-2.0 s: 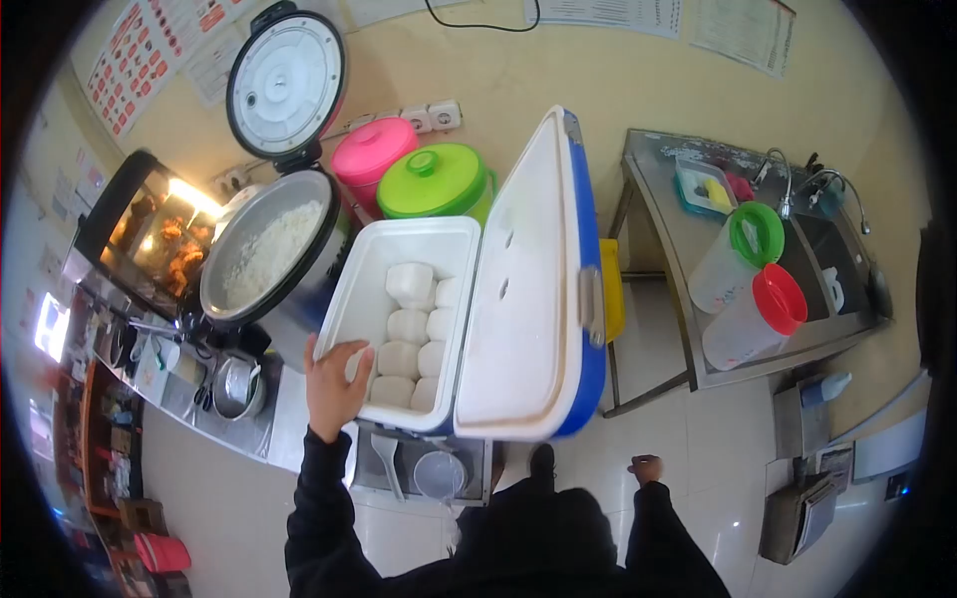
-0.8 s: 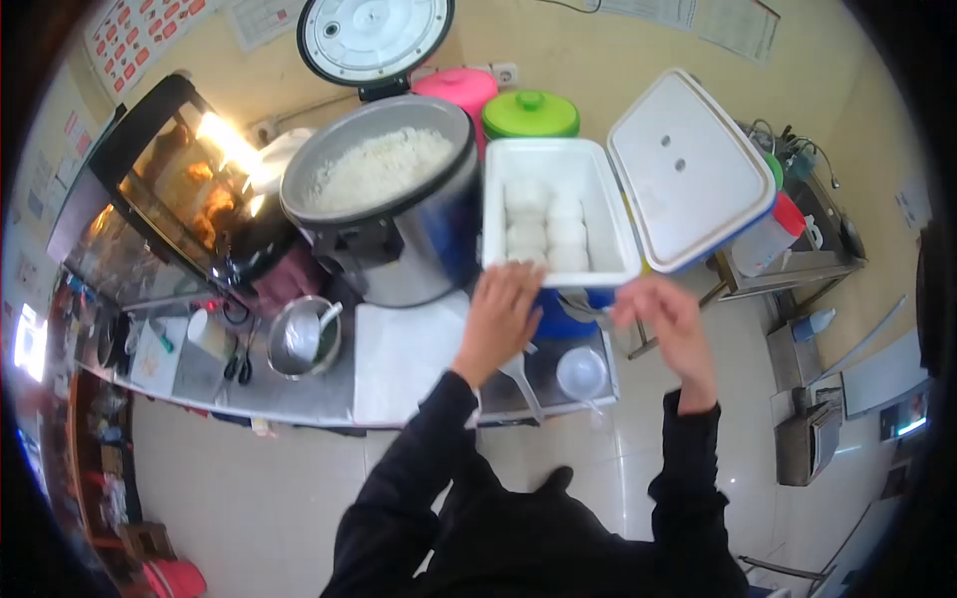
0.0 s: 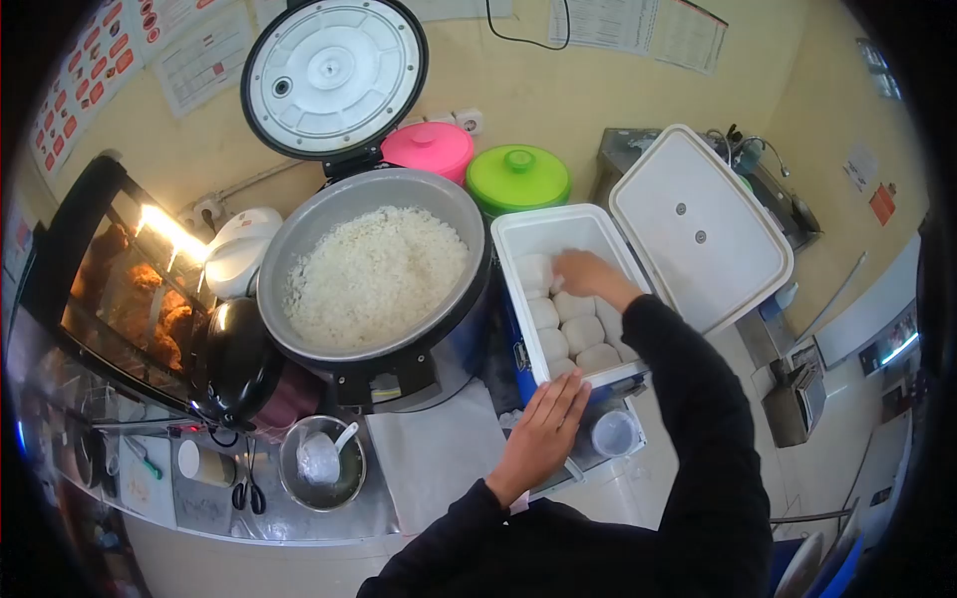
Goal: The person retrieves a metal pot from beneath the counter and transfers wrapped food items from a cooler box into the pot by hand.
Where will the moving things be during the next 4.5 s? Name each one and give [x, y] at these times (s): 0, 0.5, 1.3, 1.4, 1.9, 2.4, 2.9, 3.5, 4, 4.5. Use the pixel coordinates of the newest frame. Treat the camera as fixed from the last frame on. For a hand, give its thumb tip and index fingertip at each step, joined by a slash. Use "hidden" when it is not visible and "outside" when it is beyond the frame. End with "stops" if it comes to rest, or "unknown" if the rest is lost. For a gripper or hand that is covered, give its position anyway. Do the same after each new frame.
white wrapped rice portion: [583, 333] [586, 320] [578, 270] [571, 263] stops
left hand: [573, 424]/[586, 385] [572, 396]/[583, 369] [575, 402]/[584, 373] [574, 403]/[585, 373] [575, 402]/[584, 371] [574, 401]/[585, 371] [573, 401]/[583, 372] [573, 402]/[583, 371] [578, 402]/[583, 371] [559, 337]/[557, 328]
right hand: [563, 287]/[544, 265] [596, 361]/[579, 357] [576, 255]/[584, 270] [567, 255]/[580, 268] [562, 268]/[571, 263] [574, 316]/[562, 300] [584, 358]/[563, 308] [588, 360]/[564, 304] [594, 363]/[569, 309] [572, 348]/[562, 304]

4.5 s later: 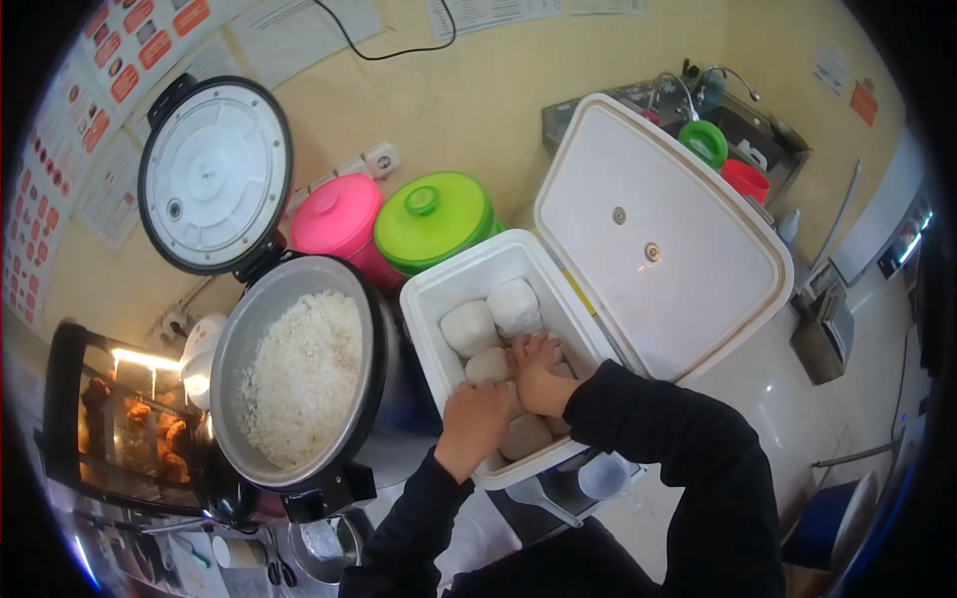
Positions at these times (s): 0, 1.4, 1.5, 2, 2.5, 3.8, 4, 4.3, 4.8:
white wrapped rice portion: [532, 353] [530, 350] [510, 358] [461, 314] stops
white wrapped rice portion: hidden hidden hidden [524, 353] [524, 352] [514, 323] [504, 292] stops
left hand: [499, 407]/[495, 397] [485, 430]/[490, 420] [485, 429]/[488, 418] [482, 431]/[486, 423] [458, 442]/[473, 440] [463, 443]/[479, 446] [464, 444]/[478, 442] [444, 441]/[445, 439] [451, 439]/[457, 441]
right hand: [535, 394]/[515, 346] [563, 403]/[531, 373] [527, 385]/[499, 337] [527, 361]/[520, 339] [516, 357]/[510, 342] [539, 331]/[517, 299] [520, 286]/[506, 268] [505, 381]/[492, 352] [501, 414]/[481, 371]

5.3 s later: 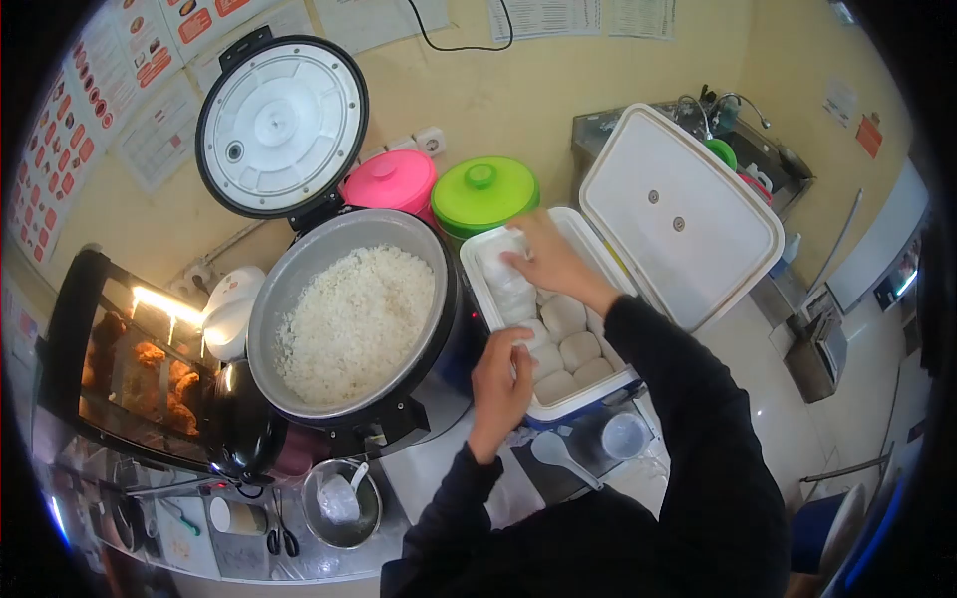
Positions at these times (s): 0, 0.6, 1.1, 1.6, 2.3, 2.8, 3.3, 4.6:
white wrapped rice portion: hidden [555, 369] [536, 247] [546, 245] stops
white wrapped rice portion: hidden hidden hidden hidden hidden [543, 362] [542, 357] [522, 316]
left hand: [525, 351]/[528, 343] [532, 305]/[528, 305] [533, 303]/[533, 298] [524, 278]/[530, 275] [535, 389]/[545, 382] stops
right hand: [512, 258]/[514, 238] [570, 379]/[541, 363] [555, 251]/[532, 228] [569, 320]/[563, 310] [541, 408]/[566, 372] [540, 380]/[556, 364] [536, 330]/[542, 331] [525, 320]/[537, 311]

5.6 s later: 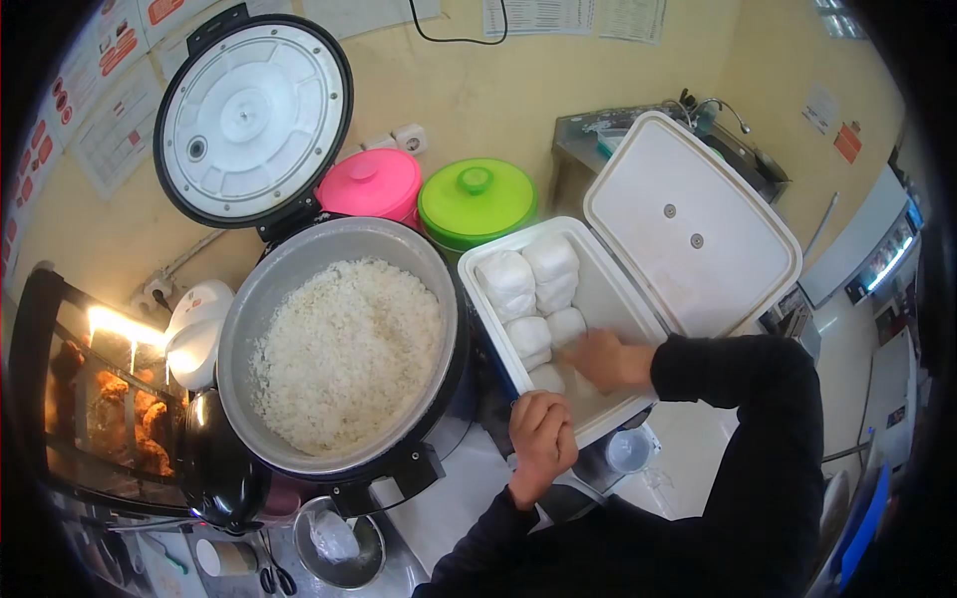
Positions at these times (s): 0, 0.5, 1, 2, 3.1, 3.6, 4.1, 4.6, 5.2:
white wrapped rice portion: [574, 359] [562, 324] [570, 324] [570, 324] [570, 324] [570, 324] hidden hidden hidden
white wrapped rice portion: [546, 380] [546, 380] [543, 377] [560, 341] [540, 334] [563, 435] hidden hidden hidden
left hand: [564, 419]/[564, 418] [561, 428]/[563, 428] [563, 429]/[563, 429] [563, 425]/[564, 427] [545, 477]/[556, 468] [609, 593]/[612, 584] [528, 531]/[527, 529] [499, 470]/[495, 468] [497, 466]/[495, 463]
right hand: [603, 382]/[565, 356] [581, 332]/[571, 320] [555, 404]/[545, 385] [588, 359]/[550, 314] [563, 340]/[546, 296] [594, 570]/[600, 556] [568, 525]/[566, 523] [547, 473]/[554, 460] [544, 474]/[552, 463]

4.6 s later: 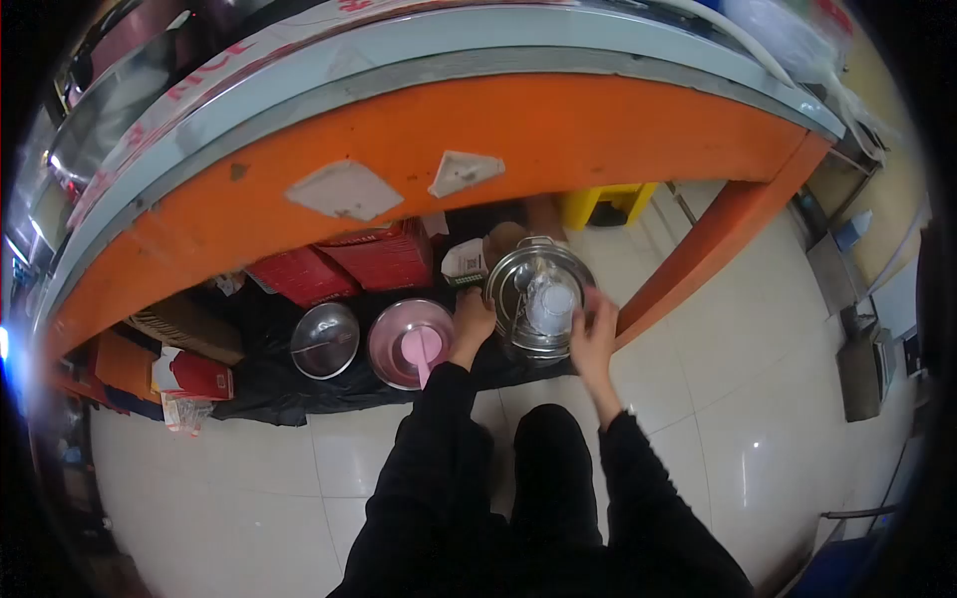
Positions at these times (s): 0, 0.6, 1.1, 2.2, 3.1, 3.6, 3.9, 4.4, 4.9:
small cup wrapped in clear plastic: [550, 305] [550, 305] [550, 305] [516, 310] [399, 332] [477, 379] [473, 354] stops
metal spoon: [520, 303] [520, 303] [520, 303] [520, 303] [520, 303] [520, 303] [520, 303] [520, 292] [478, 259]
left hand: [489, 299]/[482, 297] [488, 294]/[486, 291] [481, 291]/[480, 287] [390, 279]/[392, 271] [260, 409]/[258, 402] [295, 371]/[297, 361] [330, 352]/[333, 344] [510, 316]/[498, 316] [477, 294]/[469, 298]
right hand: [574, 316]/[594, 288] [564, 341]/[584, 327] [589, 348]/[602, 334] [555, 292]/[551, 291] [407, 319]/[417, 317] [477, 361]/[488, 355] [475, 349]/[483, 345] [546, 302]/[543, 295] [549, 293]/[536, 278]

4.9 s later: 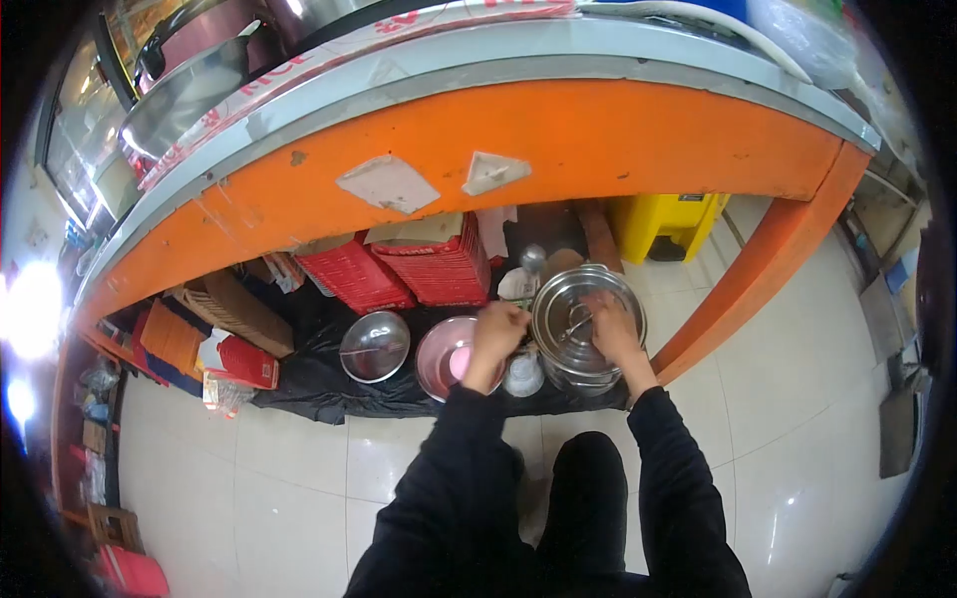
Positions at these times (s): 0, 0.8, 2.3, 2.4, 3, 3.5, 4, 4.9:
steel stock pot: [586, 338] [586, 338] [535, 304] [486, 308] [460, 353] [383, 418] [128, 558] [128, 513]
steel pot lid: [588, 320] [622, 268] [611, 446] [593, 409] [587, 353] [604, 443] hidden [145, 208]
metal spoon: [531, 280] [401, 387] hidden hidden hidden hidden hidden hidden
left hand: [527, 314]/[519, 318] [408, 409]/[414, 413] [493, 395]/[503, 386] [453, 405]/[461, 395] [415, 442]/[417, 439] [311, 521]/[316, 514] outside [159, 556]/[168, 561]
right hand: [599, 320]/[586, 304] [635, 283]/[627, 271] [627, 463]/[620, 446] [608, 426]/[601, 409] [579, 358]/[582, 356] [606, 454]/[606, 456] unknown

